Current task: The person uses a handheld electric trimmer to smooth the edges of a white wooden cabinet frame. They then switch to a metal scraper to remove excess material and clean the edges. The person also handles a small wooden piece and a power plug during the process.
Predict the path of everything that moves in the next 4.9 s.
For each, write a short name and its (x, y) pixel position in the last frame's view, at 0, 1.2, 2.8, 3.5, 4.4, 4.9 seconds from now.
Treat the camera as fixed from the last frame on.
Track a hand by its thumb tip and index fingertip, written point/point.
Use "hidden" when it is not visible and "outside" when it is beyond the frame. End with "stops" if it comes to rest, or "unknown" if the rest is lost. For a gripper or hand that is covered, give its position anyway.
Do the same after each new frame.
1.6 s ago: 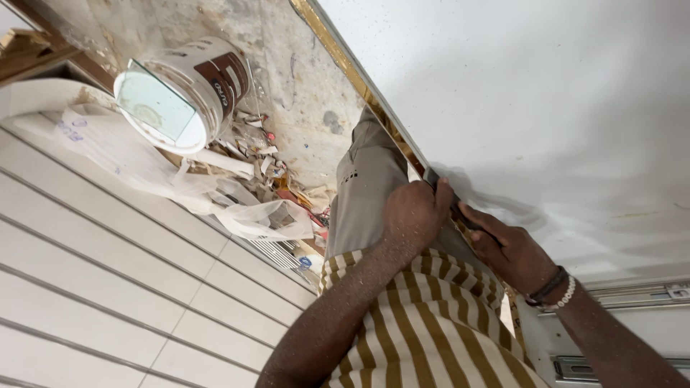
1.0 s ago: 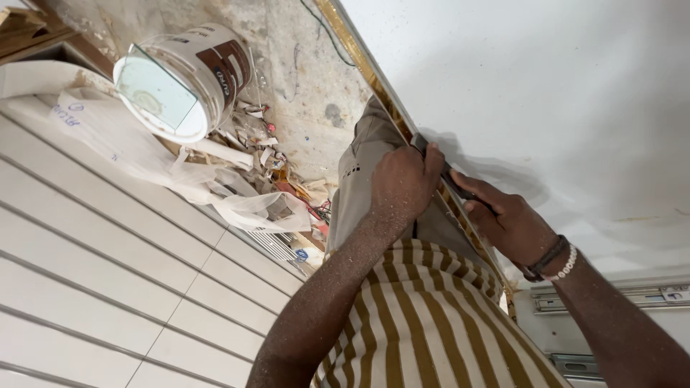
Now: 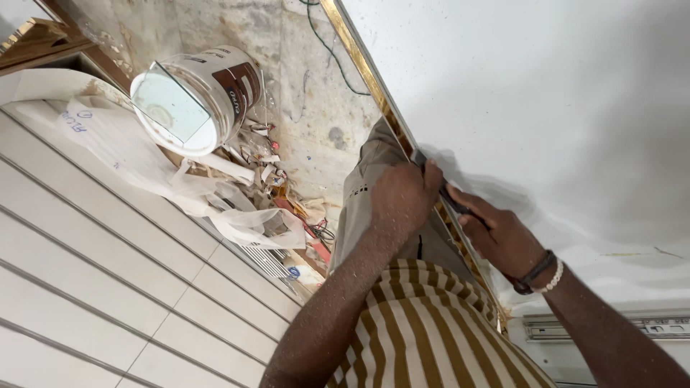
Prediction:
metal chisel with dark wooden handle: (460, 205) (518, 245) (501, 258) (497, 257) (473, 229) (470, 223)
left hand: (435, 166)/(422, 187) (424, 177)/(424, 174) (422, 106)/(419, 78) outside unknown
right hand: (458, 216)/(452, 185) (513, 249)/(515, 210) (495, 267)/(498, 232) (495, 263)/(490, 229) (477, 239)/(472, 207) (471, 229)/(468, 195)

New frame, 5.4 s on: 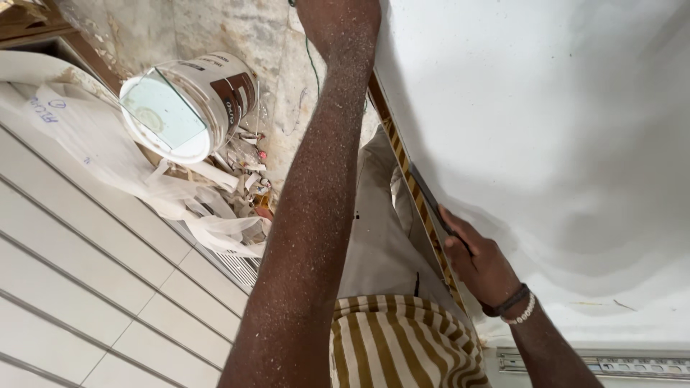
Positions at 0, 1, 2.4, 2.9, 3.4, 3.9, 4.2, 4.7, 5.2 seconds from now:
metal chisel with dark wooden handle: (448, 231) (478, 203) (409, 159) (392, 116) (373, 89) (376, 76) (366, 52) (362, 37) (349, 10)
right hand: (448, 237)/(447, 204) (478, 212)/(473, 174) (411, 173)/(413, 138) (393, 129)/(390, 93) (375, 100)/(371, 64) (377, 88)/(370, 50) (367, 67)/(362, 26) (360, 45)/(356, 15) (354, 33)/outside

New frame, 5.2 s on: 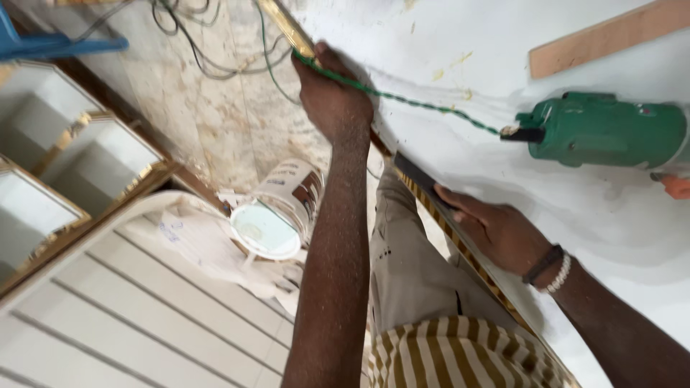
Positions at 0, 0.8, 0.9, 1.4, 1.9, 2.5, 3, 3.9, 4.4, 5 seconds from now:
metal chisel with dark wooden handle: (448, 202) (448, 198) (449, 198) (460, 195) (435, 157) (426, 143) (434, 146) (451, 172) (447, 159) (439, 161)
left hand: (319, 44)/(316, 47) (336, 64)/(291, 50) (328, 92)/(281, 69) outside outside outside outside (368, 127)/(370, 114) outside outside/(313, 8)
right hand: (459, 221)/(447, 189) (459, 210)/(439, 175) (456, 212)/(440, 179) (459, 202)/(448, 172) (448, 177)/(436, 148) (442, 163)/(428, 134) (448, 165)/(432, 137) (461, 179)/(446, 149) (450, 167)/(438, 139) (447, 170)/(431, 140)

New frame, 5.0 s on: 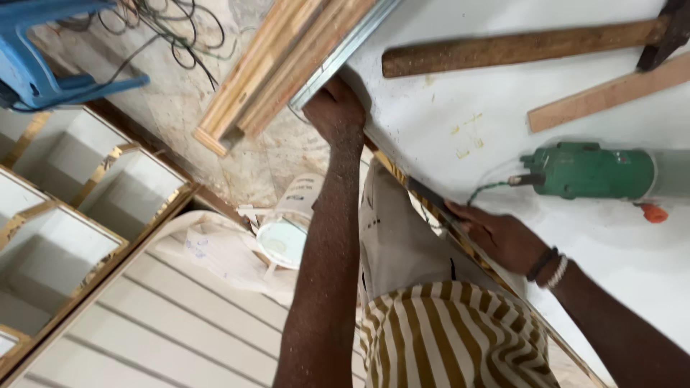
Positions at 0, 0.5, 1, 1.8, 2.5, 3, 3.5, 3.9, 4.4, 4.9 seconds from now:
metal chisel with dark wooden handle: (455, 217) (447, 206) (439, 205) (525, 303) (513, 311) (474, 266) (548, 225) (584, 254) stops
green corded electric trimmer: (617, 172) (617, 172) (617, 172) (617, 172) (617, 172) (617, 172) (617, 172) (617, 172) (570, 174) (335, 224)
left hand: (325, 72)/(335, 85) (324, 69)/(327, 79) (329, 68)/(332, 82) (330, 57)/(302, 57) (238, 56)/(185, 20) (246, 48)/(240, 20) (245, 107)/(229, 81) (288, 236)/(280, 225) (348, 251)/(341, 220) (376, 205)/(378, 176)
right hand: (463, 226)/(447, 197) (454, 218)/(441, 191) (447, 219)/(435, 190) (523, 270)/(521, 239) (519, 284)/(525, 258) (485, 245)/(499, 221) (534, 210)/(574, 207) (538, 161)/(554, 167) (514, 177)/(523, 157) (378, 263)/(381, 209)

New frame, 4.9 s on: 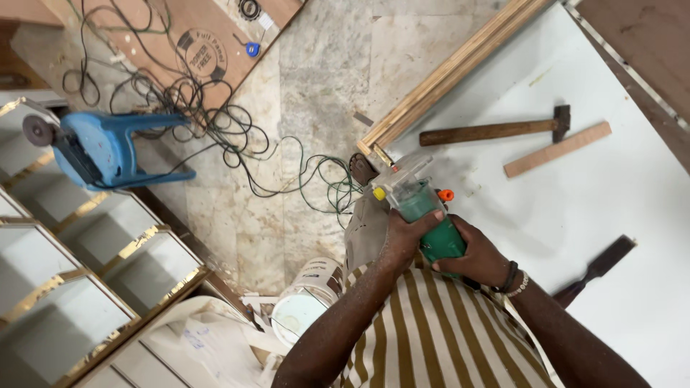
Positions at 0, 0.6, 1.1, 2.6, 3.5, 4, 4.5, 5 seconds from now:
green corded electric trimmer: (425, 216) (388, 191) (381, 179) (384, 171) (411, 173) (415, 200) (471, 259) (591, 381)
left hand: (440, 214)/(434, 198) (428, 205)/(422, 191) (433, 208)/(422, 185) (423, 215)/(421, 196) (418, 225)/(425, 198) (420, 219)/(426, 195) (438, 231)/(443, 203) (498, 300)/(505, 278)
right hand: (437, 267)/(434, 225) (428, 258)/(428, 216) (427, 263)/(432, 223) (412, 261)/(421, 222) (407, 261)/(432, 224) (407, 262)/(432, 222) (414, 270)/(444, 229) (472, 335)/(504, 308)

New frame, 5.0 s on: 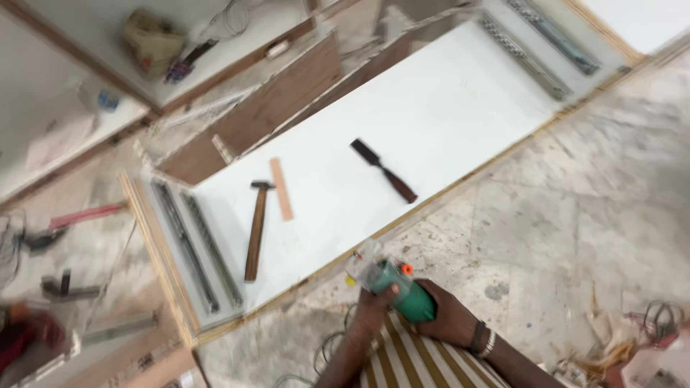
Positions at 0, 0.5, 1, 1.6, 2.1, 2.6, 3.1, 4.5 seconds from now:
green corded electric trimmer: (392, 286) (458, 289) (595, 245) (580, 217) (536, 141) (486, 107) hidden hidden
left hand: (396, 286)/(391, 265) (447, 285)/(440, 275) (632, 278)/(571, 234) (538, 243)/(498, 220) (468, 251)/(455, 218) (483, 260)/(455, 268) (464, 281)/(451, 284) outside
right hand: (413, 328)/(410, 281) (501, 317)/(486, 277) (589, 269)/(570, 248) (576, 219)/(563, 221) (529, 155)/(539, 147) (468, 119)/(483, 107) (456, 109)/(464, 89) (160, 346)/(159, 331)

